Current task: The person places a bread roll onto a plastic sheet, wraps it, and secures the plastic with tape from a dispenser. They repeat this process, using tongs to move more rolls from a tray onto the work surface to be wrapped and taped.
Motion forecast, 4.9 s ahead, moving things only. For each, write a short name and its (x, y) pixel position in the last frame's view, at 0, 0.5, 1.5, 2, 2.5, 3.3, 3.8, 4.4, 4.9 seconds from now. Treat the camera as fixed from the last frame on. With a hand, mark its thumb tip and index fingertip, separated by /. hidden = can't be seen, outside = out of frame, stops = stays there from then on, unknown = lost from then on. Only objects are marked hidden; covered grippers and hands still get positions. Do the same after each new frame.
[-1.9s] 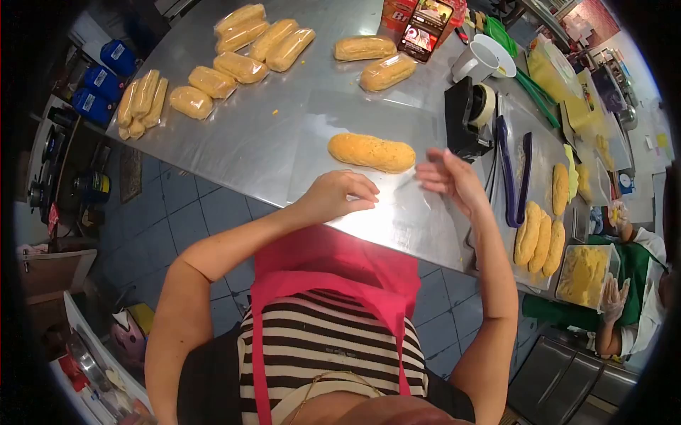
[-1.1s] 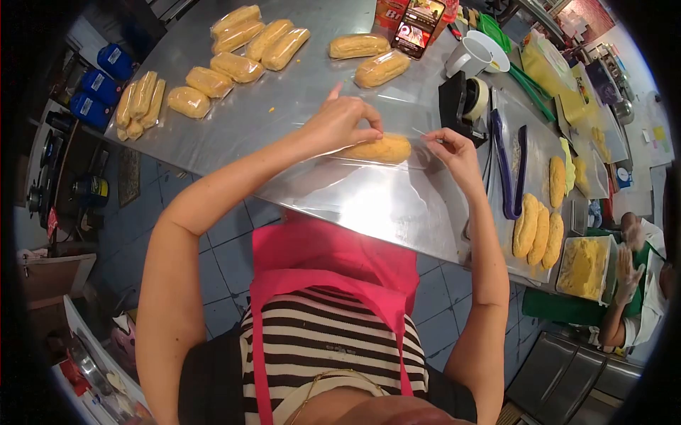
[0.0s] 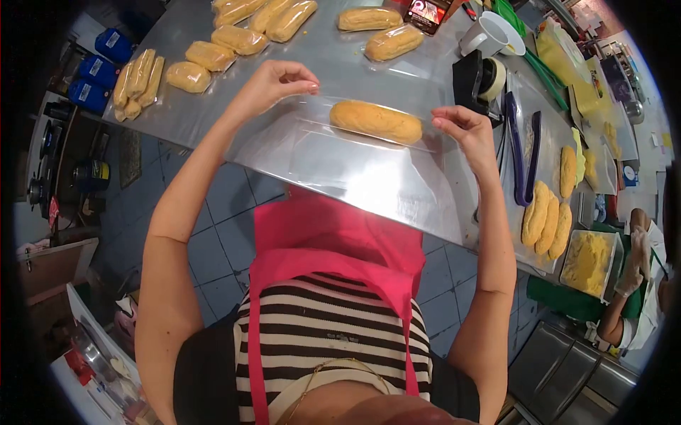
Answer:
left hand: (313, 88)/(316, 85) (307, 93)/(306, 97) (310, 100)/(303, 103) (309, 103)/(291, 109) (313, 95)/(311, 93) (320, 108)/(317, 103) (319, 109)/(317, 105) (317, 108)/(315, 105) (318, 109)/(323, 105)
right hand: (435, 123)/(434, 113) (433, 125)/(433, 115) (426, 126)/(427, 126) (426, 127)/(433, 134) (429, 124)/(433, 123) (425, 134)/(422, 130) (424, 136)/(428, 129) (422, 131)/(422, 124) (420, 132)/(423, 129)

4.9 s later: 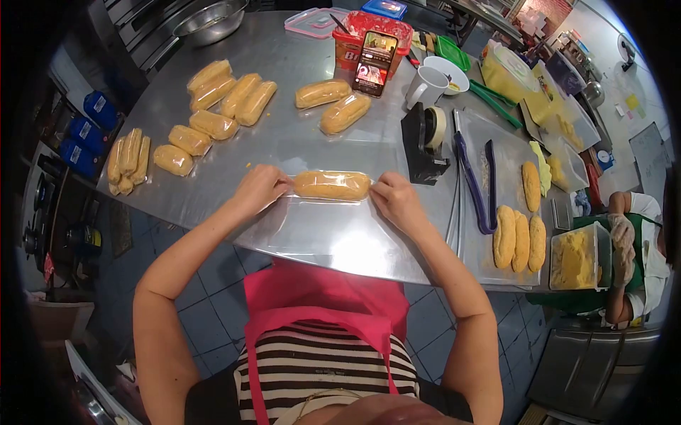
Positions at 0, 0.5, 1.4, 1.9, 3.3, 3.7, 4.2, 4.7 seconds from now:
left hand: (285, 187)/(289, 182) (282, 197)/(284, 191) (284, 184)/(284, 179) (286, 184)/(280, 177) (282, 178)/(282, 168) (286, 184)/(287, 182) (285, 183)/(288, 179) (286, 185)/(281, 176)
right hand: (374, 193)/(377, 190) (375, 188)/(375, 184) (375, 187)/(376, 184) (377, 189)/(377, 185) (376, 188)/(376, 183) (376, 188)/(375, 183) (380, 188)/(376, 179) (369, 206)/(373, 184)

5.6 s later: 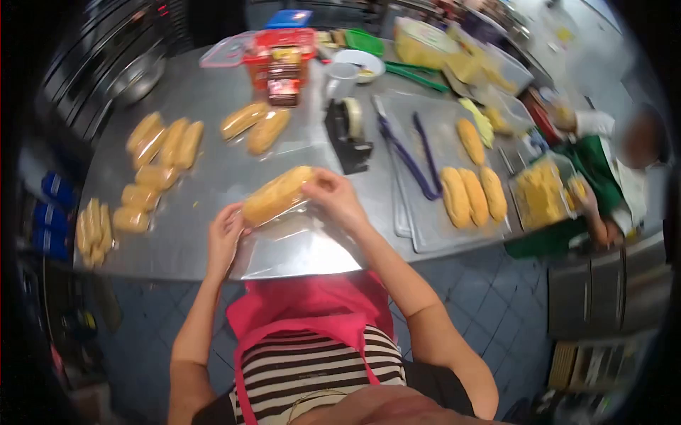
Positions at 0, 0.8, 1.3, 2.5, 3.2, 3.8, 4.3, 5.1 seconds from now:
golden bread roll: (278, 195) (273, 188) (256, 198) (271, 217) stops
clear plastic sheet: (278, 195) (273, 188) (256, 198) (271, 217) stops
left hand: (243, 216)/(244, 202) (222, 201)/(221, 189) (204, 202)/(210, 185) (279, 230)/(255, 178) unknown
right hand: (303, 188)/(303, 175) (303, 187)/(300, 176) (289, 190)/(283, 185) (291, 268)/(271, 241) (359, 134)/(353, 140) (355, 163)/(352, 165) (331, 194)/(327, 187) (275, 232)/(276, 202)

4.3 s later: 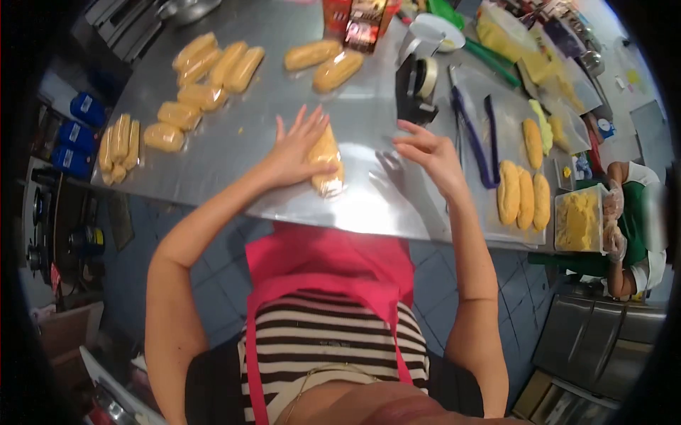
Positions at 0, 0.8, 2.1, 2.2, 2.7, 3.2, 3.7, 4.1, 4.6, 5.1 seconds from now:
left hand: (334, 172)/(324, 117) (327, 151)/(324, 115) unknown
right hand: (401, 150)/(397, 142) (328, 176)/(336, 145) (431, 121)/(424, 121) (428, 120)/(422, 124) (371, 108)/(371, 113) (316, 124)/(320, 111) (329, 140)/(335, 109) unknown

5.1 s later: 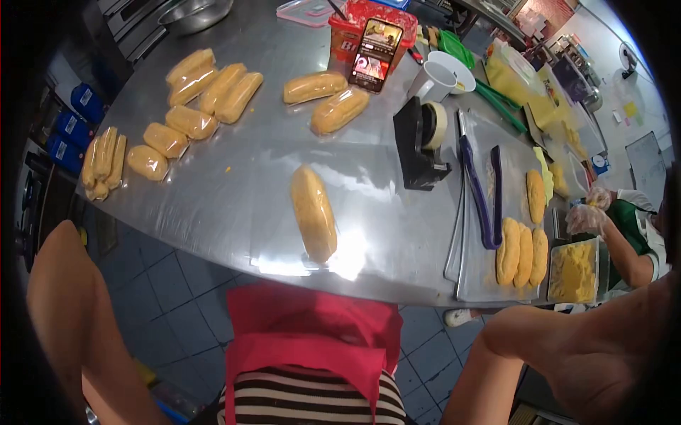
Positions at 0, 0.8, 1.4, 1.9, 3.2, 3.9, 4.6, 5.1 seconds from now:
golden bread roll: (314, 214) (314, 214) (314, 214) (314, 214) (314, 214) (314, 214) (226, 178) (196, 170)
clear plastic sheet: (314, 214) (314, 214) (314, 214) (314, 214) (314, 214) (314, 214) (226, 178) (196, 170)

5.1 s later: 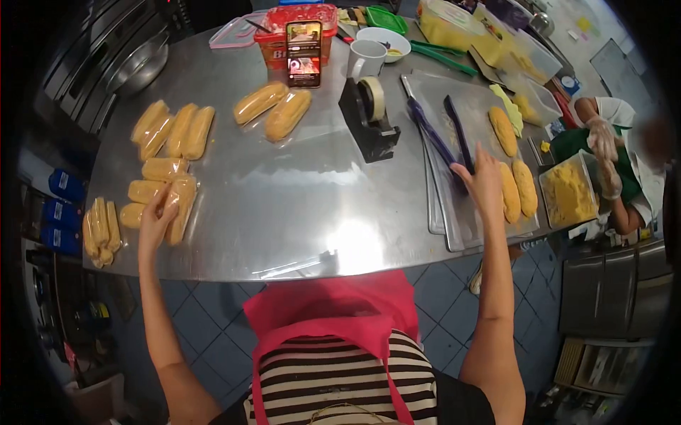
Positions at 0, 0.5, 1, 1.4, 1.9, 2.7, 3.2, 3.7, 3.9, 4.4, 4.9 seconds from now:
purple tongs: (447, 139) (438, 128) (512, 137) (501, 124) (334, 181) (330, 187) (328, 188) (439, 85) (445, 122) (440, 139) (440, 139)
golden bread roll: (503, 131) (503, 131) (503, 130) (482, 105) (302, 193) (299, 197) stops
left hand: (174, 205)/(169, 187) (184, 209)/(179, 181) (178, 205)/(174, 177) (214, 205)/(210, 180) (241, 214)/(237, 179) (242, 215)/(237, 178) (242, 214)/(236, 178) (220, 210)/(218, 187) (271, 240)/(273, 224) (314, 250)/(316, 238) (318, 246)/(317, 232)
right hand: (456, 166)/(479, 143) (441, 155)/(460, 145) (514, 155)/(530, 151) (517, 153)/(520, 138) (385, 188)/(359, 153) (377, 192)/(354, 160) (374, 193)/(353, 161) (459, 121)/(469, 101) (458, 138)/(469, 128) (365, 235)/(362, 224) (352, 209)/(356, 209)

